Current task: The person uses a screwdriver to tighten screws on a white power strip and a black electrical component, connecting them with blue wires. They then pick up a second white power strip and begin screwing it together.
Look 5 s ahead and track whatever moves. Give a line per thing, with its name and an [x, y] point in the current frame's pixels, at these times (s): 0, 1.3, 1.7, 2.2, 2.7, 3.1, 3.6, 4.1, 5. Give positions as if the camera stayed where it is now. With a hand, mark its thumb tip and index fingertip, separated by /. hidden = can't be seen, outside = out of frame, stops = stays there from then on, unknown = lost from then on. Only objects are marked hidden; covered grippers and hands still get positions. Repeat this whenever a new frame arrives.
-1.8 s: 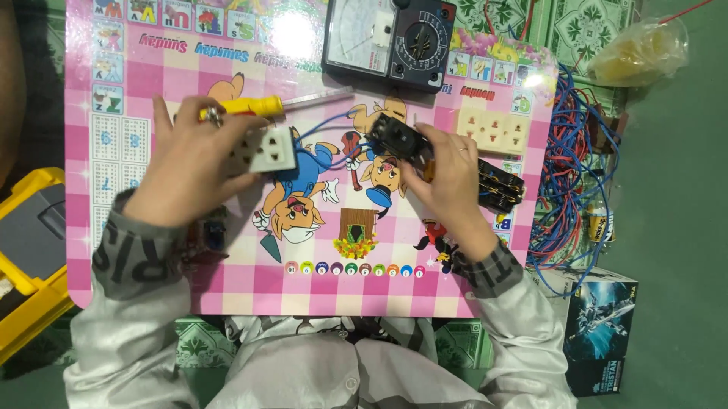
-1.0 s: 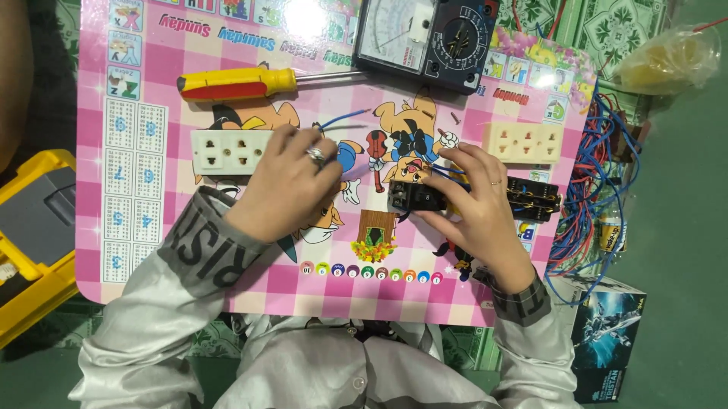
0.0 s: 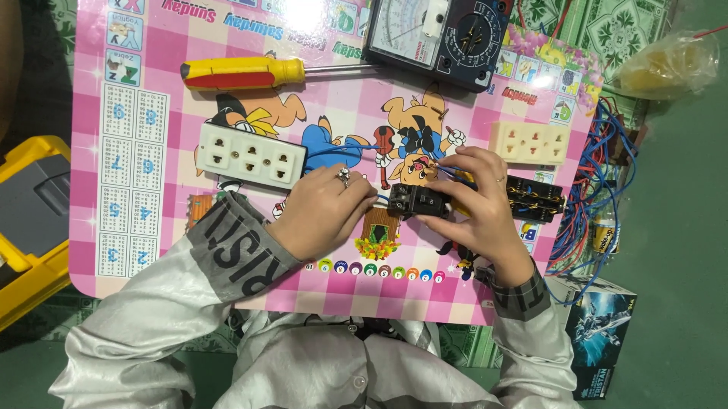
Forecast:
yellow and red screwdriver: [273, 72] [273, 72] [273, 72] [273, 72] [273, 70] [322, 100] [400, 252] [384, 268] [657, 271]
pair of short blue wires: [345, 156] [360, 169] [361, 170] [369, 191] [349, 199] stops
left hand: [375, 196]/[368, 195] [375, 199]/[373, 198] [376, 200]/[372, 201] [375, 201]/[363, 194] [252, 93]/[225, 51] [307, 99]/[286, 94] [385, 270]/[389, 237] [224, 180]/[329, 104] [309, 195]/[307, 120]
right hand: [417, 212]/[428, 185] [424, 208]/[439, 176] [419, 208]/[434, 177] [408, 211]/[421, 181] [470, 215]/[466, 190] [502, 223]/[491, 203] [394, 235]/[392, 197] [366, 236]/[324, 238] [683, 321]/[661, 268]

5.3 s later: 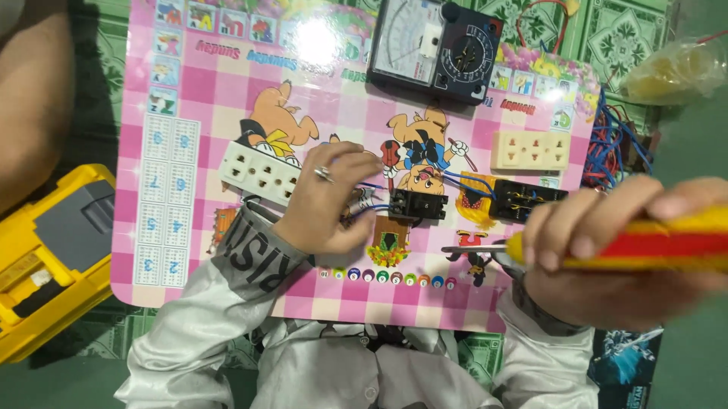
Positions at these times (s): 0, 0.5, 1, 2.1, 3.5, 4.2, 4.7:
yellow and red screwdriver: [603, 247] [517, 209] [484, 217] [487, 214] [593, 289] [439, 221] [440, 220]
pair of short blue wires: [371, 199] [378, 191] [378, 194] [351, 195] [371, 198] [374, 194] [373, 191]
left hand: [369, 208]/[378, 169] [381, 200]/[367, 201] [380, 193]/[368, 202] [507, 390]/[493, 352] [374, 222]/[359, 203] [373, 197]/[364, 198] [371, 191]/[363, 195]
right hand: [709, 281]/[650, 230] [510, 208]/[529, 193] [460, 216]/[483, 200] [464, 210]/[488, 196] [620, 325]/[606, 305] [433, 230]/[423, 195] [434, 230]/[423, 197]

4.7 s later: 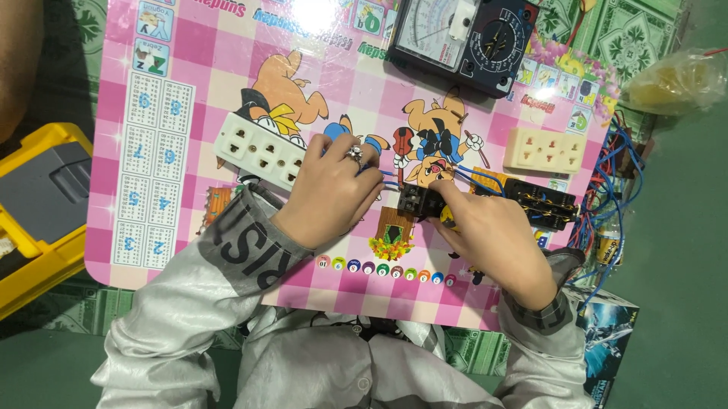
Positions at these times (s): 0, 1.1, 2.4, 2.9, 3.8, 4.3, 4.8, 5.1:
yellow and red screwdriver: [448, 215] [448, 215] [513, 224] [502, 229] [484, 216] stops
left hand: [382, 179]/[372, 182] [388, 180]/[382, 185] [403, 211]/[401, 182] [403, 212]/[399, 183] [398, 211]/[398, 181] [398, 210]/[398, 181] [398, 210]/[398, 180] [399, 209]/[407, 178]
right hand: [442, 225]/[434, 189] [438, 225]/[431, 188] [577, 237]/[588, 228] [534, 261]/[578, 243] [505, 282]/[541, 196] [512, 252]/[530, 219] [514, 261]/[531, 228] [506, 252]/[541, 208]

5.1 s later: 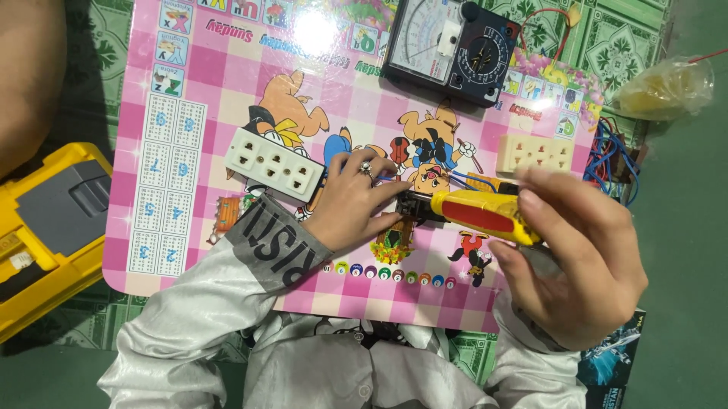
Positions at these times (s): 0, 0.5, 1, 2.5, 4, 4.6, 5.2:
yellow and red screwdriver: [473, 211] [471, 221] [478, 216] [473, 225] [558, 275] [522, 255] [514, 255]
left hand: [400, 214]/[407, 184] [401, 215]/[405, 186] [401, 212]/[406, 185] [397, 214]/[405, 186] [400, 218]/[402, 188] [381, 183]/[380, 166] [376, 212]/[378, 208]
right hand: [498, 243]/[527, 200] [474, 251]/[531, 222] [492, 263]/[509, 231] [460, 249]/[523, 231] [602, 323]/[571, 253] [535, 282]/[588, 248] [526, 283]/[576, 252]

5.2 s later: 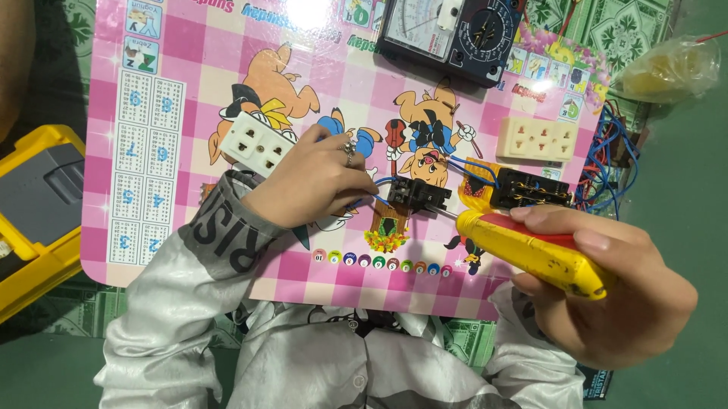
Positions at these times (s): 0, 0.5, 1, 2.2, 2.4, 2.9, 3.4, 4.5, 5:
yellow and red screwdriver: [518, 243] [519, 246] [520, 246] [537, 260] [499, 224] [489, 227] [497, 215] [488, 234] [479, 218]
left hand: [371, 196]/[372, 192] [357, 170]/[347, 188] [365, 171]/[358, 188] [358, 181]/[364, 196] [361, 181]/[365, 195] stops
right hand: [529, 272]/[586, 241] [522, 275]/[583, 238] [518, 273]/[586, 238] [575, 293]/[573, 241] [504, 252]/[561, 210] [498, 248]/[503, 240] [516, 236]/[530, 208] [491, 273]/[530, 245] [501, 284]/[533, 213]

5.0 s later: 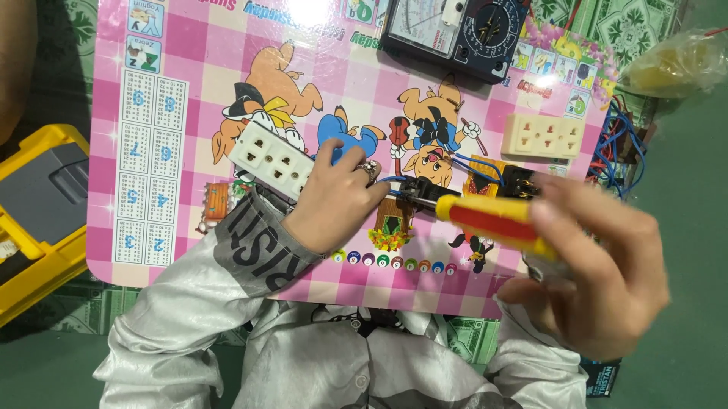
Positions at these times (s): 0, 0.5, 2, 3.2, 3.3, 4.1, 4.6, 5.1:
white power strip: [274, 159] [274, 159] [274, 159] [274, 159] [274, 159] [290, 143] [296, 127] [302, 90]
yellow and red screwdriver: [487, 219] [480, 235] [483, 225] [576, 253] [644, 289] [466, 230] [467, 230] [509, 223]
pair of short blue wires: [389, 184] [391, 183] hidden hidden hidden [367, 178] [366, 170] [376, 162]
left hand: [365, 177]/[373, 190] [364, 176]/[369, 191] [401, 201]/[416, 173] [397, 200]/[409, 175] [405, 211]/[408, 176] [301, 166]/[301, 116] [298, 147]/[312, 94] [332, 136]/[346, 125]
right hand: [509, 286]/[542, 214] [505, 282]/[512, 256] [466, 239]/[548, 235] [686, 295]/[627, 253] outside/[704, 288] [433, 220]/[435, 180] [434, 219]/[432, 178] [555, 167]/[548, 158]

